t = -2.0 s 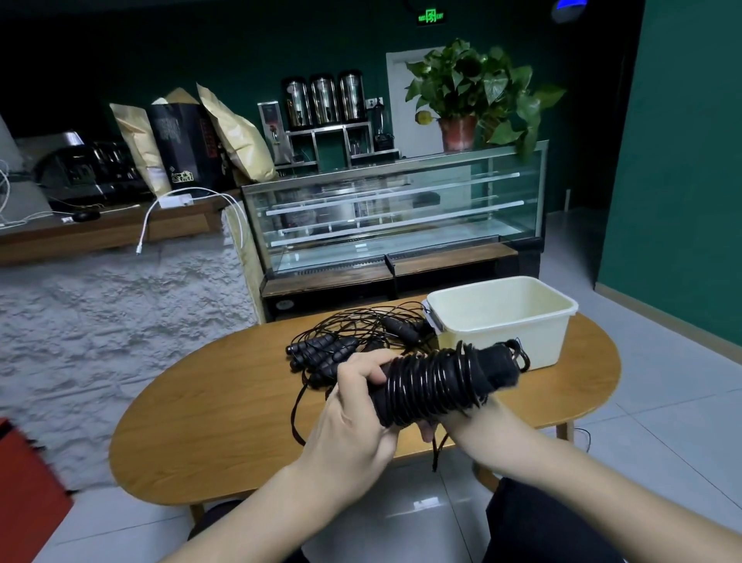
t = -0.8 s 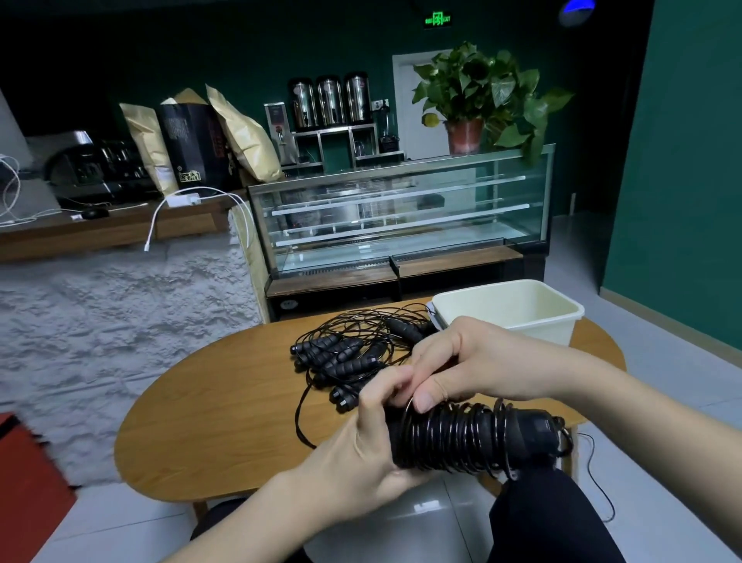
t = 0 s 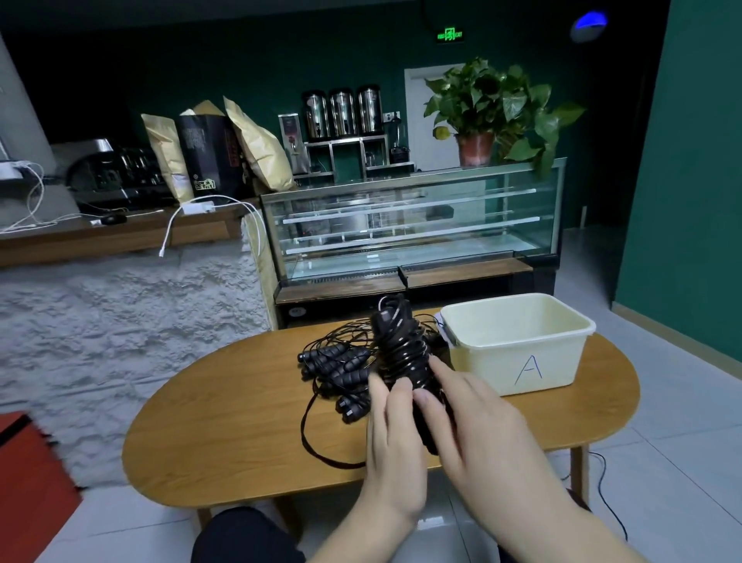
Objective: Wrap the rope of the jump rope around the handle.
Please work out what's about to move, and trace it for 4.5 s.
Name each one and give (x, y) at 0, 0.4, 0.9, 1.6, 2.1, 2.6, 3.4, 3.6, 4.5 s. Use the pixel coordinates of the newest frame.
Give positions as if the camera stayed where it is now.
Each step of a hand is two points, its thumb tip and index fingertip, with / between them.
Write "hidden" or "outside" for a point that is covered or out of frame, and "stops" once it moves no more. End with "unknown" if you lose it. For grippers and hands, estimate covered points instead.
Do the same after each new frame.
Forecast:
black jump rope with foam handles: (406, 360) (409, 379) (434, 393) (431, 398) (429, 395) (445, 403) (447, 406) (442, 407) (414, 361)
left hand: (416, 376)/(426, 354) (410, 368)/(436, 382) (428, 374)/(471, 391) (431, 382)/(465, 405) (454, 394)/(460, 398) (463, 390)/(466, 400) (458, 392)/(474, 414) (452, 396)/(485, 413) (410, 354)/(438, 358)
right hand: (419, 394)/(415, 361) (444, 372)/(440, 362) (455, 345)/(437, 334) (449, 351)/(444, 340) (440, 360)/(444, 352) (472, 362)/(463, 365) (470, 362)/(472, 364) (462, 353)/(472, 353) (432, 307)/(433, 311)

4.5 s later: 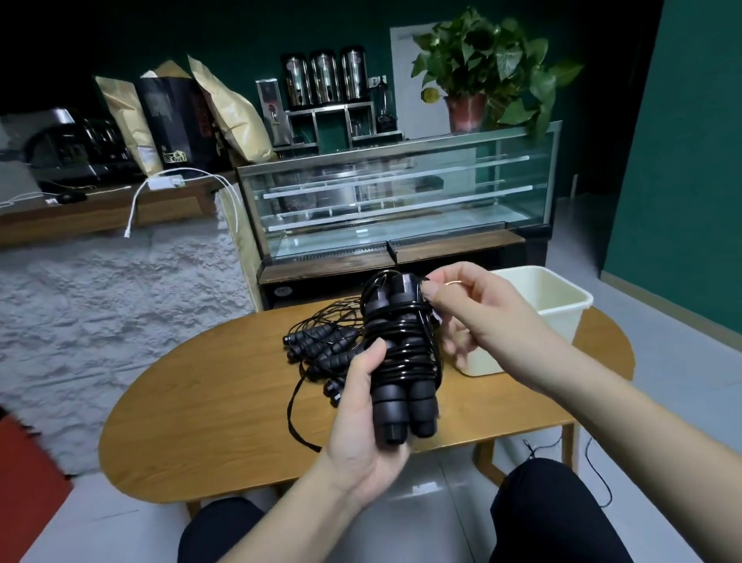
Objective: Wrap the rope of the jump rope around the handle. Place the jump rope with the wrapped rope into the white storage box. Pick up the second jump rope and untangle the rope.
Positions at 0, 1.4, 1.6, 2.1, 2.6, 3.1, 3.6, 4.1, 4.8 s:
black jump rope with foam handles: (401, 352) (531, 317) (533, 327) (534, 323) (530, 320) stops
black jump rope with foam handles: hidden hidden hidden hidden hidden (349, 352) (347, 353) (373, 248) (367, 322)
left hand: (397, 342)/(429, 345) (534, 316)/(528, 324) (537, 324)/(532, 331) (534, 314)/(518, 328) (393, 271)/(398, 269) (334, 366)/(336, 351) (322, 353)/(322, 339) (331, 321)/(324, 295) (318, 343)/(333, 330)
right hand: (421, 287)/(423, 291) (534, 304)/(539, 309) (539, 310)/(543, 316) (535, 304)/(539, 306) (459, 274)/(458, 285) (368, 356)/(367, 343) (378, 347)/(365, 332) (363, 277)/(369, 265) (376, 326)/(371, 302)

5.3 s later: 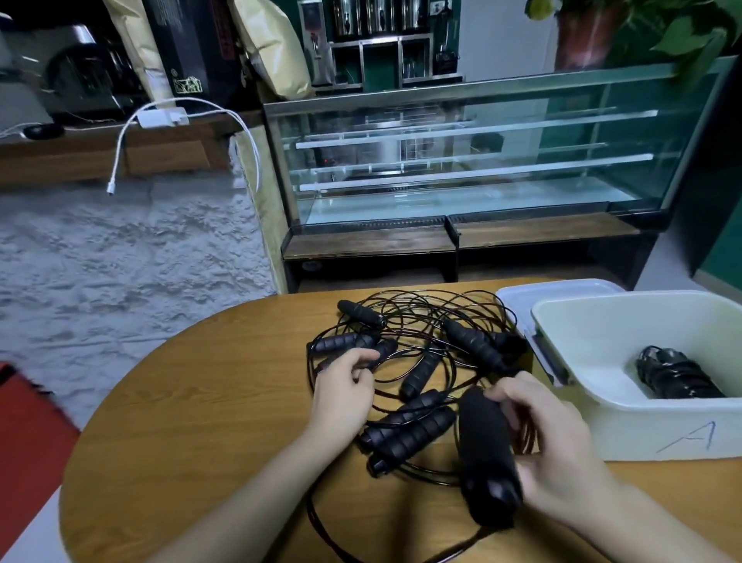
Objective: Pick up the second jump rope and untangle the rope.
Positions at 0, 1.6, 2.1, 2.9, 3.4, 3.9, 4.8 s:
black jump rope with foam handles: (485, 450) (498, 505) (451, 348) (478, 355) (494, 360) (452, 363) (712, 370)
left hand: (365, 367)/(377, 349) (373, 252)/(396, 240) (506, 256)/(510, 251) unknown
right hand: (461, 434)/(483, 394) (463, 465)/(491, 459) (445, 345)/(430, 328) unknown

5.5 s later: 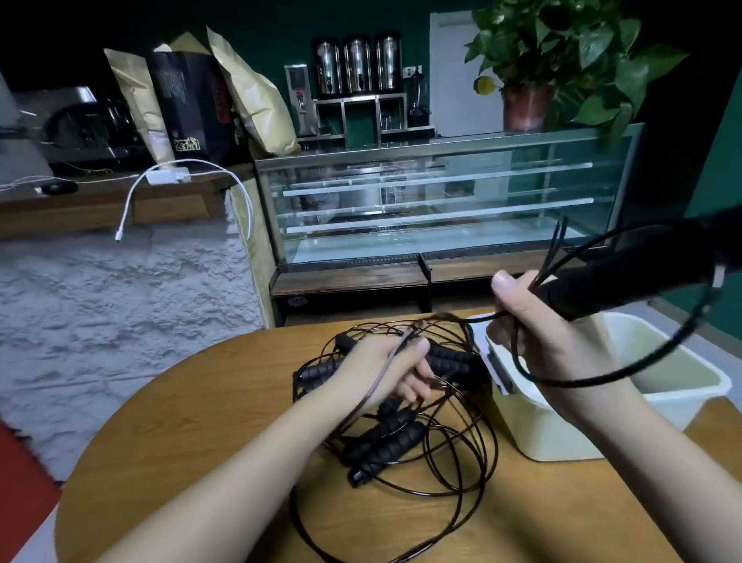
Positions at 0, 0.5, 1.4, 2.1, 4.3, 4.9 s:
black jump rope with foam handles: (609, 282) (520, 296) (610, 249) (514, 335) (492, 437) (425, 361)
left hand: (429, 344)/(426, 374) (444, 281)/(451, 283) (386, 328)/(367, 274) (345, 269)/(365, 314) (379, 328)/(389, 343) (422, 251)/(425, 257)
right hand: (493, 278)/(513, 325) (431, 313)/(413, 304) (508, 269)/(512, 288) (442, 385)/(422, 339) (454, 407)/(451, 393) (435, 353)/(435, 350)

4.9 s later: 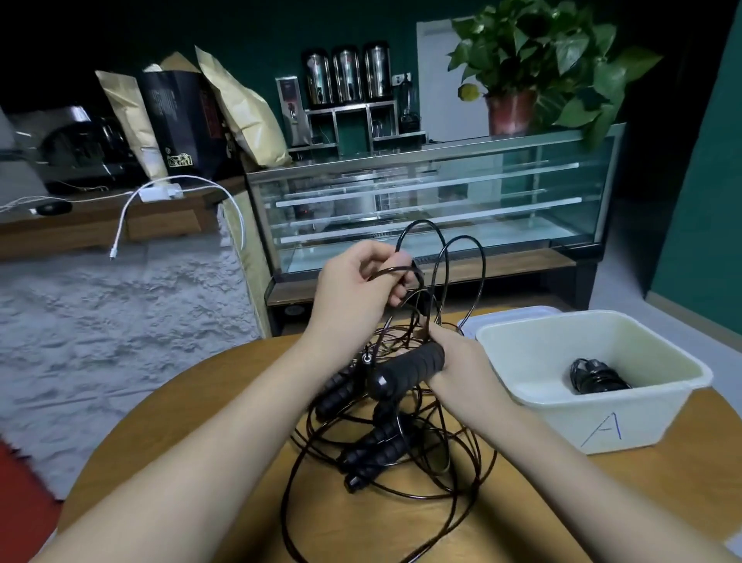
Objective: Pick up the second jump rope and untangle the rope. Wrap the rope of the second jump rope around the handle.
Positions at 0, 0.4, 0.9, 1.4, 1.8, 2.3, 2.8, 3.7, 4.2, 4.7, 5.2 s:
black jump rope with foam handles: (412, 364) (438, 321) (453, 323) (474, 271) (483, 250) (408, 387) outside outside outside outside outside
left hand: (403, 259)/(406, 265) (417, 258)/(426, 267) (378, 257)/(385, 268) (387, 331)/(385, 322) (410, 425)/(401, 431) (337, 415)/(344, 425) outside outside outside outside unknown
right hand: (423, 356)/(423, 354) (396, 338)/(398, 326) (394, 332)/(390, 318) (415, 277)/(408, 283) (435, 238)/(428, 245) (445, 357)/(451, 346) (501, 553)/(474, 483) (532, 543)/(525, 399) (520, 501)/(426, 449) (552, 482)/(451, 432) (570, 535)/(467, 468)

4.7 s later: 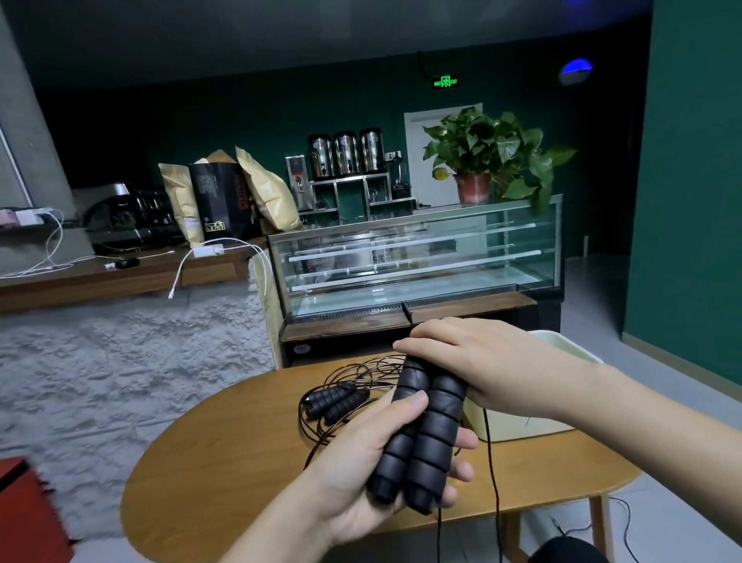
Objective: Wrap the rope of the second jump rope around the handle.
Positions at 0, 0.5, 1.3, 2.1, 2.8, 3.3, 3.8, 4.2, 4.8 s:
black jump rope with foam handles: (420, 432) (421, 443) (404, 359) (394, 344) (407, 337) (376, 295) (394, 321) (406, 337) (398, 292)
left hand: (438, 397)/(455, 394) (450, 435)/(478, 429) (435, 402)/(433, 384) (364, 359)/(390, 311) (372, 359)/(420, 299) (349, 312)/(375, 256) (331, 329)/(374, 292) (376, 322)/(402, 297) (357, 320)/(394, 256)
right hand: (447, 372)/(397, 341) (447, 381)/(405, 359) (430, 359)/(425, 372) (426, 343)/(431, 347) (435, 306)/(428, 316) (408, 342)/(395, 353) (419, 302)/(414, 308) (419, 285)/(413, 289) (402, 345)/(404, 372)

